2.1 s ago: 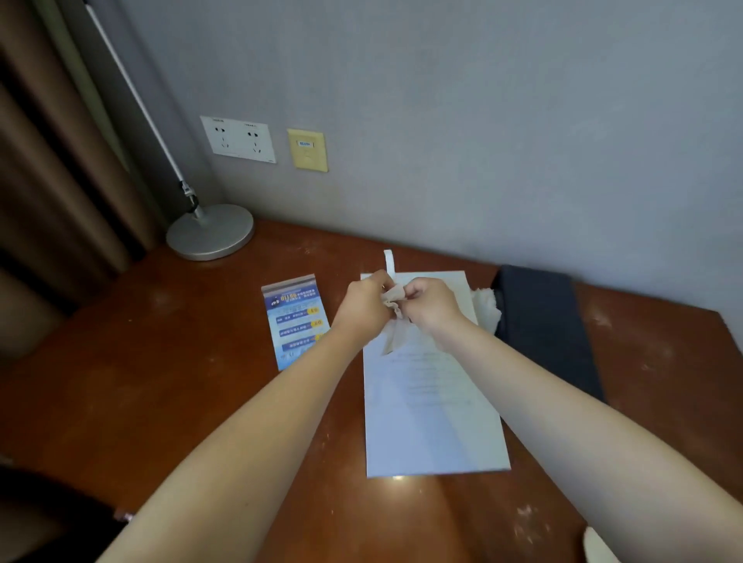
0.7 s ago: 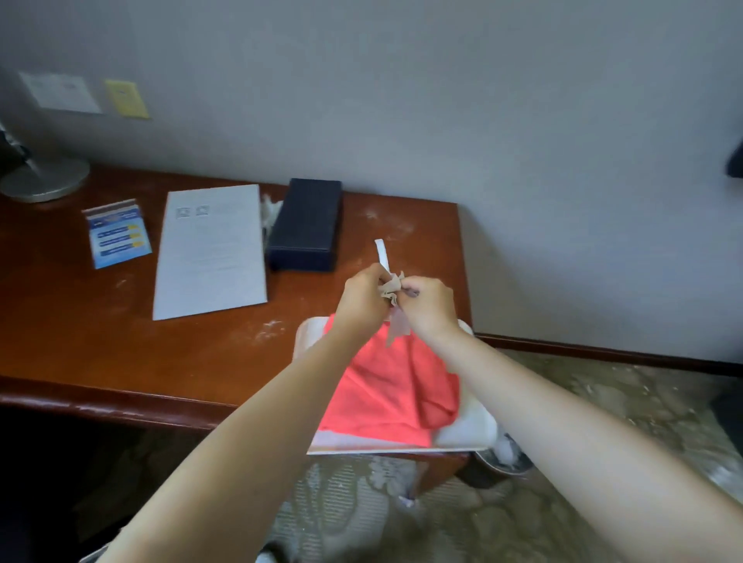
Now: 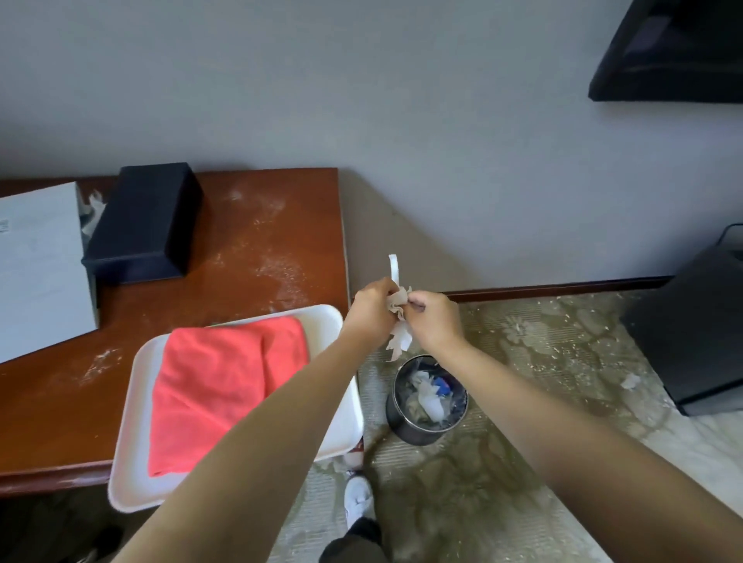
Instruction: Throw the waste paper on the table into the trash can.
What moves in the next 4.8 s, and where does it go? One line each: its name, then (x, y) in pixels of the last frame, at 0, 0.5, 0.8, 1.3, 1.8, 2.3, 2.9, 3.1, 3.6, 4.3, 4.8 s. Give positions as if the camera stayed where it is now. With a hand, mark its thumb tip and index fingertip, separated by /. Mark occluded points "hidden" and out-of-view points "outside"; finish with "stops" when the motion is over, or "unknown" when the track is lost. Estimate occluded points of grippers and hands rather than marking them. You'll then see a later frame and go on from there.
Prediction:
crumpled waste paper with a long strip: (398, 308) (474, 206) (523, 231) (468, 338) (432, 356) (453, 375) (453, 375) (453, 375) hidden hidden hidden
left hand: (388, 307)/(394, 297) (430, 295)/(435, 290) (446, 323)/(449, 316) (444, 395)/(448, 389) (426, 393)/(430, 394) (425, 386)/(421, 385) (433, 324)/(432, 329) (446, 288)/(434, 298) (341, 252)/(330, 256) outside outside
right hand: (407, 305)/(395, 310) (446, 290)/(436, 285) (467, 319)/(457, 313) (454, 388)/(446, 389) (425, 394)/(422, 401) (430, 396)/(428, 391) (452, 331)/(443, 318) (454, 295)/(443, 281) (382, 242)/(366, 217) (38, 322)/(31, 299) (25, 285)/(54, 259)

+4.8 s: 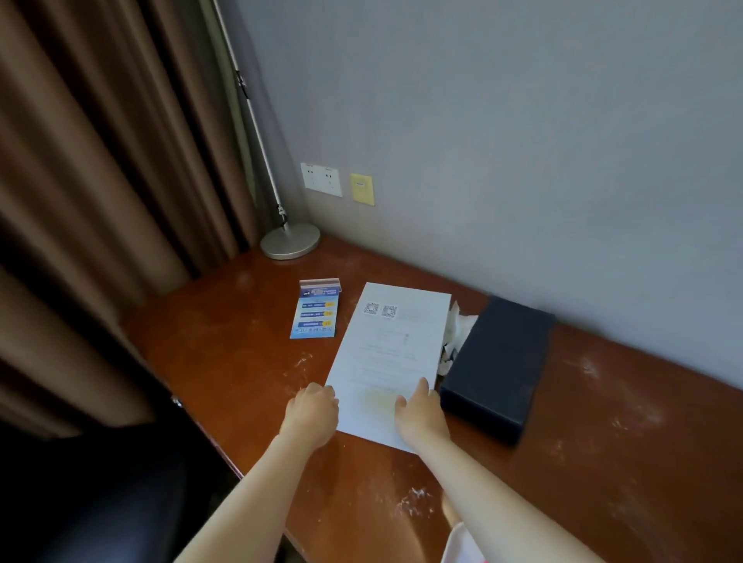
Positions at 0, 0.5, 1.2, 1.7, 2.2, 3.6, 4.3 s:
torn white tissue scraps: (456, 333) (456, 333) (456, 333) (456, 333) (456, 333) (444, 359) (415, 377)
white and purple desk calendar book: (390, 358) (385, 358) (333, 283) (315, 300) (323, 315) (316, 309) (316, 309)
left hand: (332, 397)/(329, 386) (345, 349)/(340, 359) (288, 286)/(298, 294) (277, 295)/(283, 306) (286, 303)/(281, 302) (439, 362)/(454, 361) (410, 381)/(418, 368)
right hand: (402, 391)/(423, 371) (411, 377)/(428, 382) (356, 302)/(369, 303) (334, 320)/(337, 320) (355, 325)/(367, 319) (448, 373)/(468, 346) (426, 385)/(414, 389)

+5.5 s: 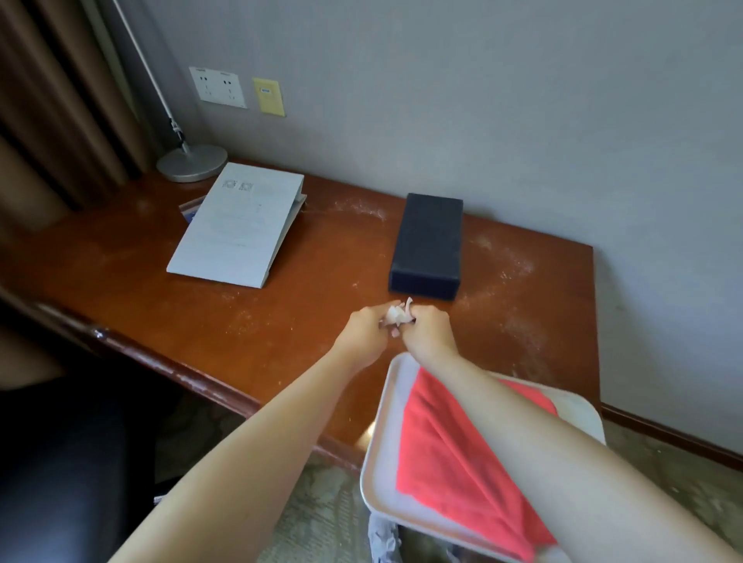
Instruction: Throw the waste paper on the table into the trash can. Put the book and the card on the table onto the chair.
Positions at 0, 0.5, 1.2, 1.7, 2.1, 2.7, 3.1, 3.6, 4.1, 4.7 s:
torn white tissue scraps: (398, 315) (547, 414) outside (703, 546) (595, 530) (588, 531) (588, 531) (588, 531) hidden hidden
left hand: (386, 327)/(405, 317) (529, 420)/(549, 413) outside (706, 543)/(699, 543) (590, 529)/(589, 528) (628, 504)/(623, 491) (692, 430)/(677, 420) (554, 388)/(551, 384) (324, 373)/(324, 347) (176, 363)/(176, 338)
right hand: (396, 322)/(395, 318) (550, 420)/(547, 417) outside (715, 556)/(692, 532) (606, 540)/(598, 526) (653, 529)/(645, 510) (735, 447)/(709, 424) (633, 405)/(605, 374) (402, 365)/(392, 337) (253, 319)/(255, 297)

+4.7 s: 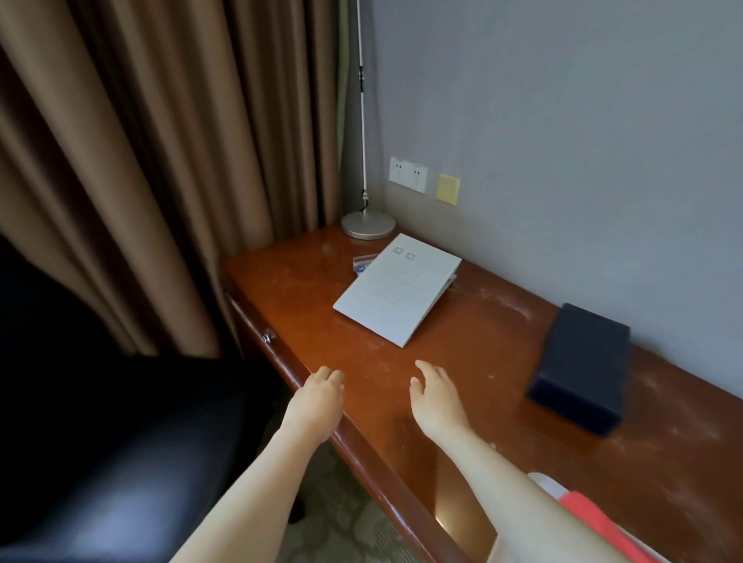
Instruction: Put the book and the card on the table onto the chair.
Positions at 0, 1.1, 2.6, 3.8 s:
white and purple desk calendar book: (399, 287) (402, 305) (505, 240) (490, 265)
left hand: (341, 386)/(344, 365) (361, 282)/(353, 282) (416, 239)/(438, 220) (450, 148)/(447, 142)
right hand: (412, 373)/(415, 354) (418, 302)/(416, 308) (534, 215)/(520, 211) (522, 183)/(510, 189)

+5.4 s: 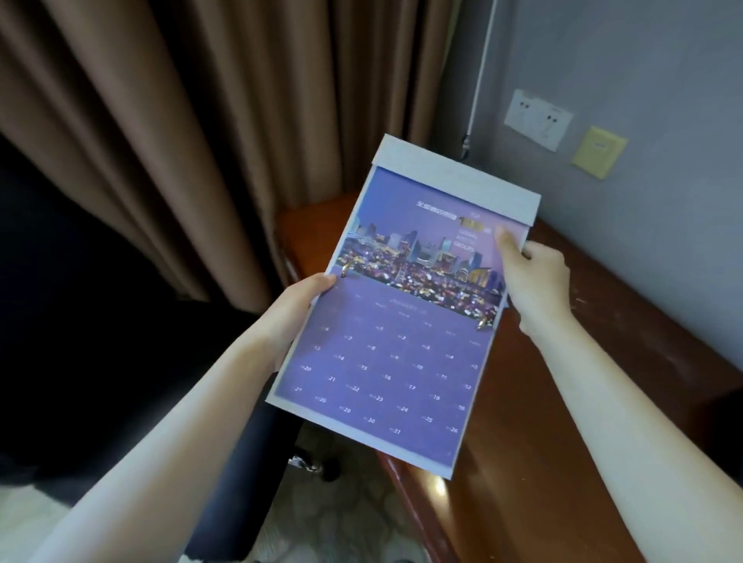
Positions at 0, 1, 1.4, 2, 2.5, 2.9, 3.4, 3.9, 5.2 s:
white and purple desk calendar book: (412, 302) (50, 366) (145, 389) (140, 380) (70, 365) (70, 365) (70, 365) hidden hidden
blue card in acrylic stand: (469, 275) (469, 275) (469, 275) (469, 275) (469, 275) (469, 275) (469, 275) (470, 277) (536, 273)
left hand: (334, 277)/(352, 284) (101, 393)/(104, 395) (144, 429)/(143, 420) (157, 400)/(159, 379) (146, 344)/(167, 328) (262, 284)/(272, 287) (385, 287)/(399, 275) (451, 270)/(437, 265) (547, 259)/(546, 237)
right hand: (500, 229)/(510, 273) (201, 369)/(201, 356) (227, 402)/(232, 390) (195, 406)/(200, 381) (208, 336)/(216, 312) (297, 299)/(312, 274) (464, 317)/(477, 300) (513, 326)/(522, 315) (572, 252)/(555, 247)

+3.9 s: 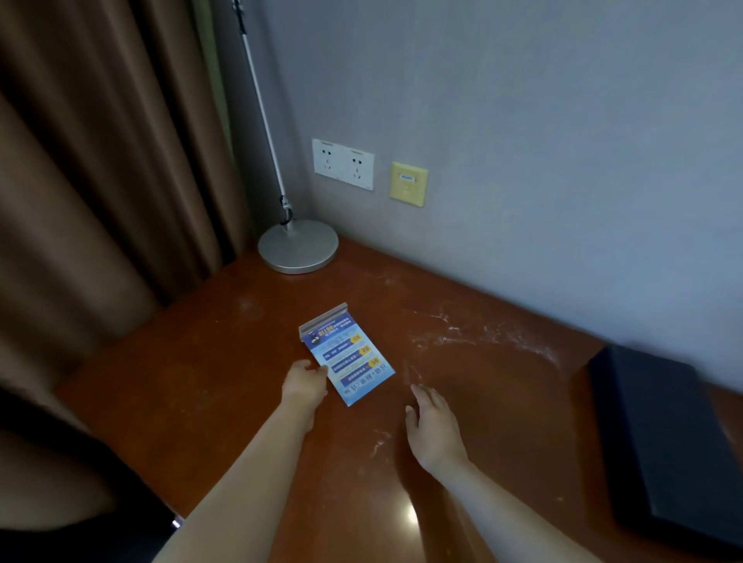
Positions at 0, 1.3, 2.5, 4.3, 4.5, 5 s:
blue card in acrylic stand: (347, 355) (408, 331) (433, 313) (433, 323) (452, 324) (412, 336)
left hand: (322, 364)/(306, 360) (412, 322)/(401, 293) (420, 253)/(448, 281) (388, 282)/(378, 300) (399, 288)/(388, 306) (361, 306)/(351, 321)
right hand: (410, 401)/(414, 378) (431, 305)/(414, 305) (456, 289)/(437, 293) (516, 321)/(506, 312) (423, 308)/(420, 277) (456, 324)/(467, 304)

